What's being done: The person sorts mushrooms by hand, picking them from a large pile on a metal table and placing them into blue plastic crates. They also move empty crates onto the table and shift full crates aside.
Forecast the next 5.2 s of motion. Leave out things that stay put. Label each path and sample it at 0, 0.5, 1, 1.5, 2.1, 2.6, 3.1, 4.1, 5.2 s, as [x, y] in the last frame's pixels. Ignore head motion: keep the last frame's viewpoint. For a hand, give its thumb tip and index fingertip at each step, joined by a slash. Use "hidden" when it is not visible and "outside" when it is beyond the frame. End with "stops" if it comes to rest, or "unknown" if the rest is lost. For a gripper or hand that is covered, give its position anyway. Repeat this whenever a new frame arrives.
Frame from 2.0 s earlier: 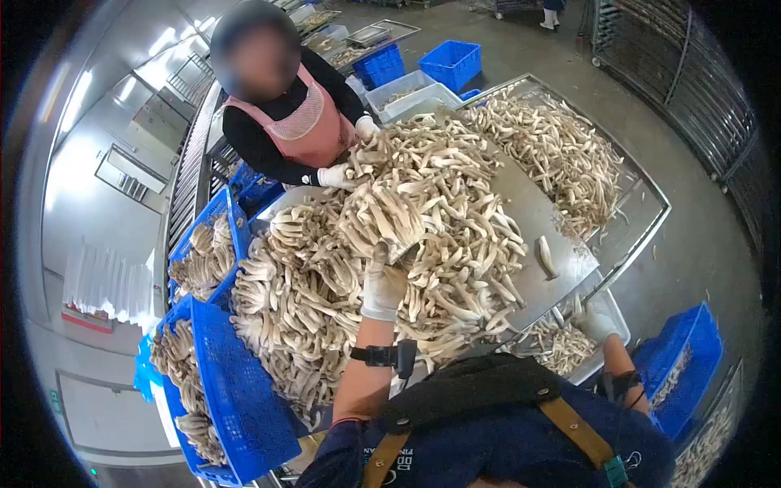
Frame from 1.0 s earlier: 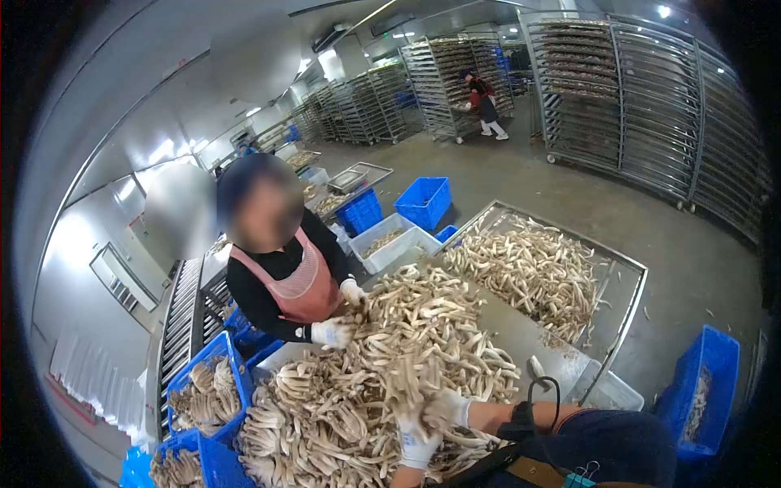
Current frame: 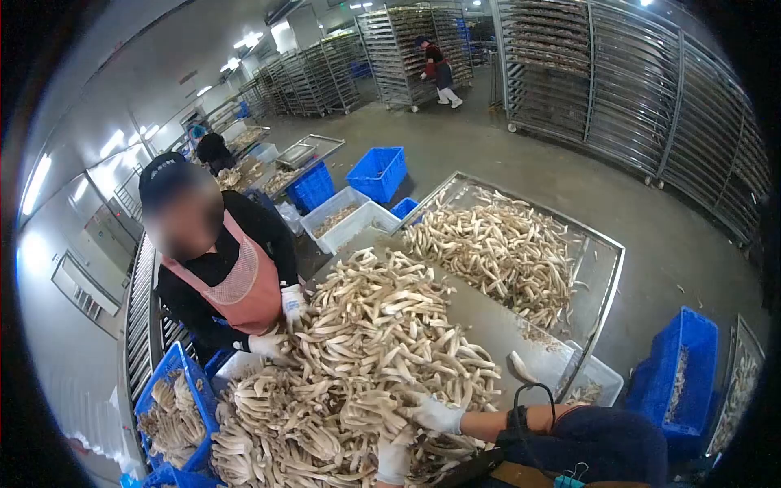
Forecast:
long-stemmed mushroom cluster: hidden hidden hidden [377, 404] [377, 404] [354, 402] stops
left hand: [409, 431]/[400, 417] [378, 441]/[376, 422] [396, 446]/[391, 430] [375, 460]/[368, 447] [339, 453]/[345, 446] [338, 460]/[345, 455] [385, 449]/[375, 433] [381, 444]/[372, 430] [374, 425]/[362, 417]
right hand: [400, 410]/[399, 394] [409, 402]/[408, 381] [405, 425]/[400, 413] [417, 424]/[408, 394] [525, 404]/[515, 384] [376, 404]/[368, 377] [375, 431]/[368, 413] [381, 442]/[369, 422] [389, 413]/[380, 403]

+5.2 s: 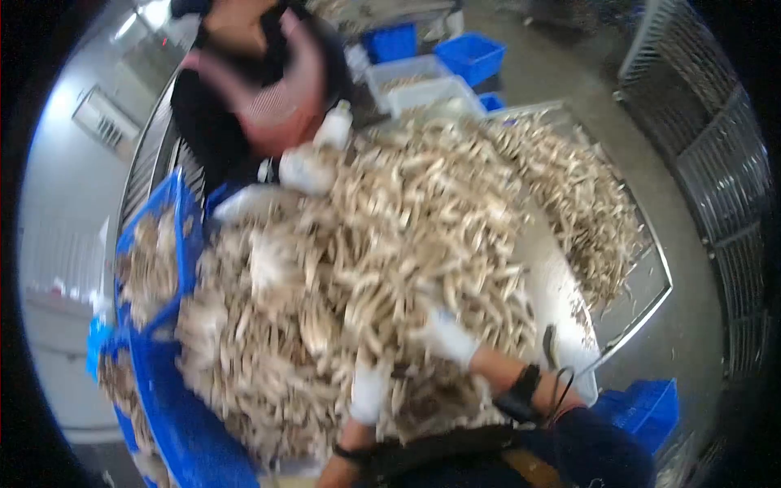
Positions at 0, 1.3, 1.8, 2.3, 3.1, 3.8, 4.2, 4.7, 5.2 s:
long-stemmed mushroom cluster: [369, 312] [395, 338] [381, 356] [376, 367] [386, 374] [364, 395] [381, 401] [339, 366] hidden
left hand: [390, 354]/[377, 334] [398, 359]/[393, 333] [375, 363]/[391, 348] [396, 386]/[402, 372] [380, 380]/[392, 360] [384, 399]/[387, 385] [386, 411]/[386, 394] [376, 388]/[374, 373] [323, 340]/[318, 327]
right hand: [412, 341]/[405, 324] [403, 366]/[400, 319] [397, 366]/[400, 333] [401, 367]/[394, 343] [507, 402]/[507, 371] [394, 399]/[392, 385] [392, 403]/[381, 375] [371, 376]/[361, 321] [314, 328]/[327, 305]

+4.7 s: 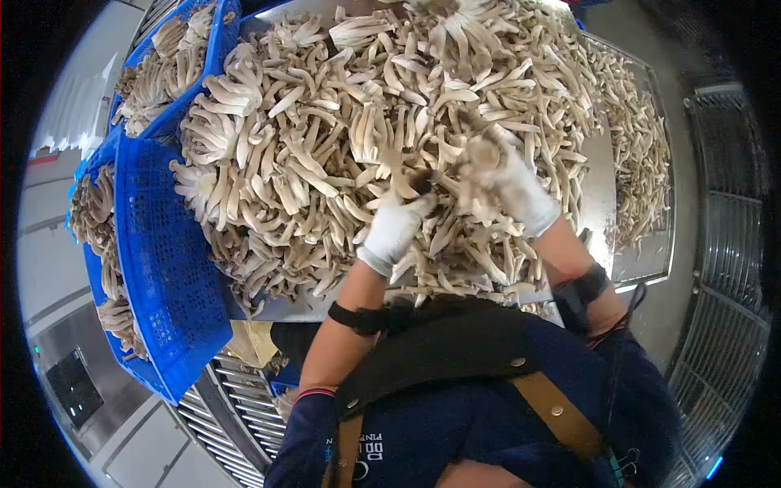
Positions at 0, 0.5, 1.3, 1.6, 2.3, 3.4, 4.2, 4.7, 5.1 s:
small compact mushroom cluster: [369, 132] [367, 126] [409, 218] [439, 225] [389, 206] hidden hidden hidden hidden
left hand: [444, 210]/[439, 194] [385, 143]/[375, 132] [407, 233]/[415, 209] [430, 248]/[436, 222] [413, 227]/[414, 207] [412, 240]/[403, 211] [436, 253]/[438, 216] [401, 226]/[394, 200] [452, 236]/[431, 182]
right hand: [462, 187]/[456, 126] [374, 129]/[390, 112] [466, 231]/[466, 180] [457, 239]/[459, 193] [447, 213]/[443, 185] [472, 212]/[472, 185] [469, 218]/[472, 179] [512, 181]/[518, 144] [487, 212]/[479, 178]

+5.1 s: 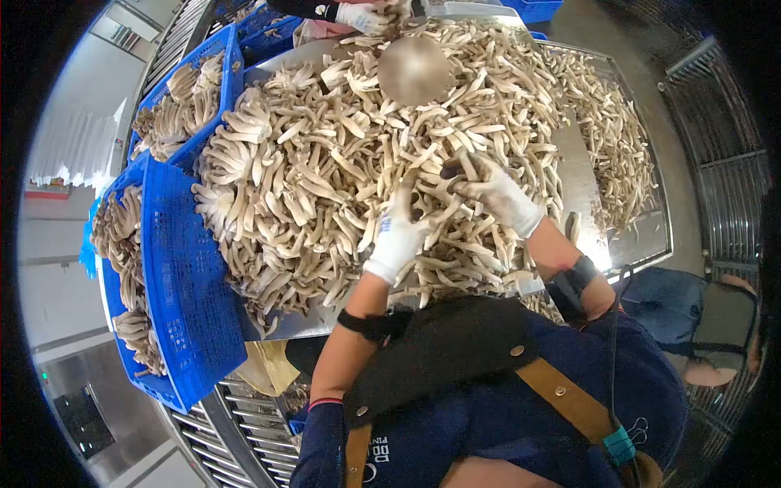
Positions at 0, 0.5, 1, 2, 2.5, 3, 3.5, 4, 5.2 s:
left hand: [436, 215]/[411, 173] [406, 222]/[395, 206] [435, 248]/[412, 213] [385, 269]/[382, 252] [421, 215]/[407, 180] [385, 215]/[381, 208] [431, 229]/[437, 226] [362, 233]/[385, 229] [377, 270]/[377, 262]
right hand: [459, 186]/[449, 163] [440, 187]/[426, 171] [485, 205]/[482, 182] [456, 175]/[446, 164] [426, 197]/[421, 186] [500, 217]/[494, 183] [461, 227]/[452, 210] [390, 176]/[379, 155] [541, 231]/[532, 210]

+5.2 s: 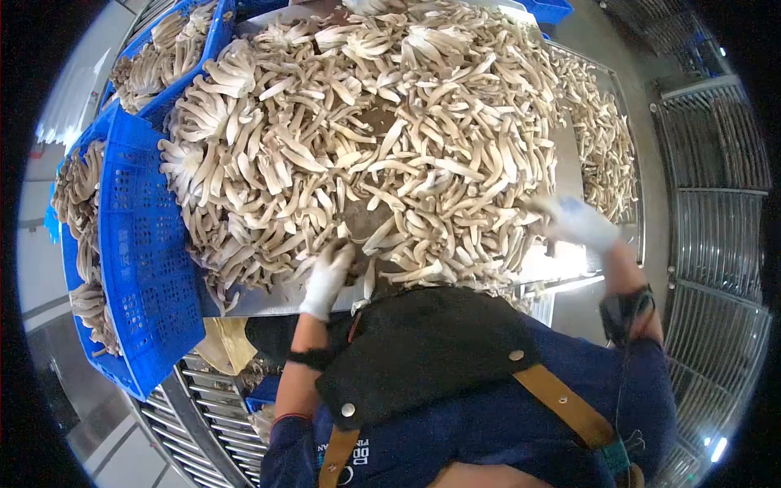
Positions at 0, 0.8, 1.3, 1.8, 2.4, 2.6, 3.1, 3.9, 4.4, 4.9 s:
white-based mushroom clump: hidden hidden hidden hidden [386, 154] [396, 156] [363, 178] [382, 232] hidden hidden
small white-based mushroom clump: hidden hidden hidden hidden hidden hidden hidden hidden [357, 121] [357, 158]
left hand: [353, 250]/[352, 241] [305, 261]/[310, 258] [390, 239]/[388, 224] [258, 211]/[278, 190] [350, 176]/[344, 169] [330, 223]/[314, 202] [352, 201]/[387, 190] [382, 241]/[382, 229] [356, 250]/[352, 245] [379, 194]/[350, 169]
right hand: [535, 229]/[527, 206] [484, 145]/[478, 127] [371, 147]/[368, 117] [344, 136]/[328, 122] [435, 120]/[425, 106] [447, 148]/[442, 119] [382, 192]/[373, 169] [385, 234]/[379, 225] [373, 143]/[373, 136] [470, 187]/[462, 166]

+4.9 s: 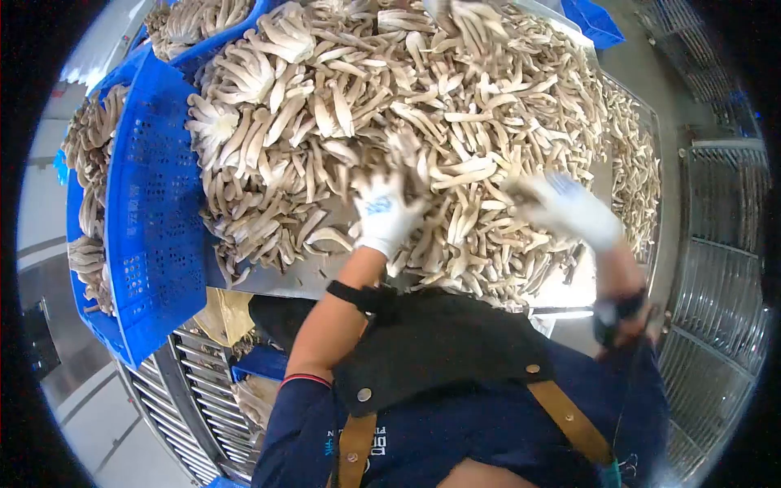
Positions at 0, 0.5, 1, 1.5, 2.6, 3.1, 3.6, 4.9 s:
small white-based mushroom clump: [406, 154] [403, 146] [406, 183] [408, 159] hidden hidden hidden hidden
left hand: [422, 196]/[396, 164] [388, 168]/[376, 147] [402, 181]/[394, 164] [410, 176]/[401, 158] [432, 228]/[433, 213] [420, 235]/[425, 209] [351, 214]/[342, 195] [401, 176]/[398, 158]
right hand: [522, 213]/[516, 189] [408, 154]/[397, 139] [437, 204]/[416, 171] [428, 172]/[425, 134] [438, 174]/[447, 134] [442, 213]/[442, 146] [411, 198]/[398, 158] [424, 172]/[417, 154]

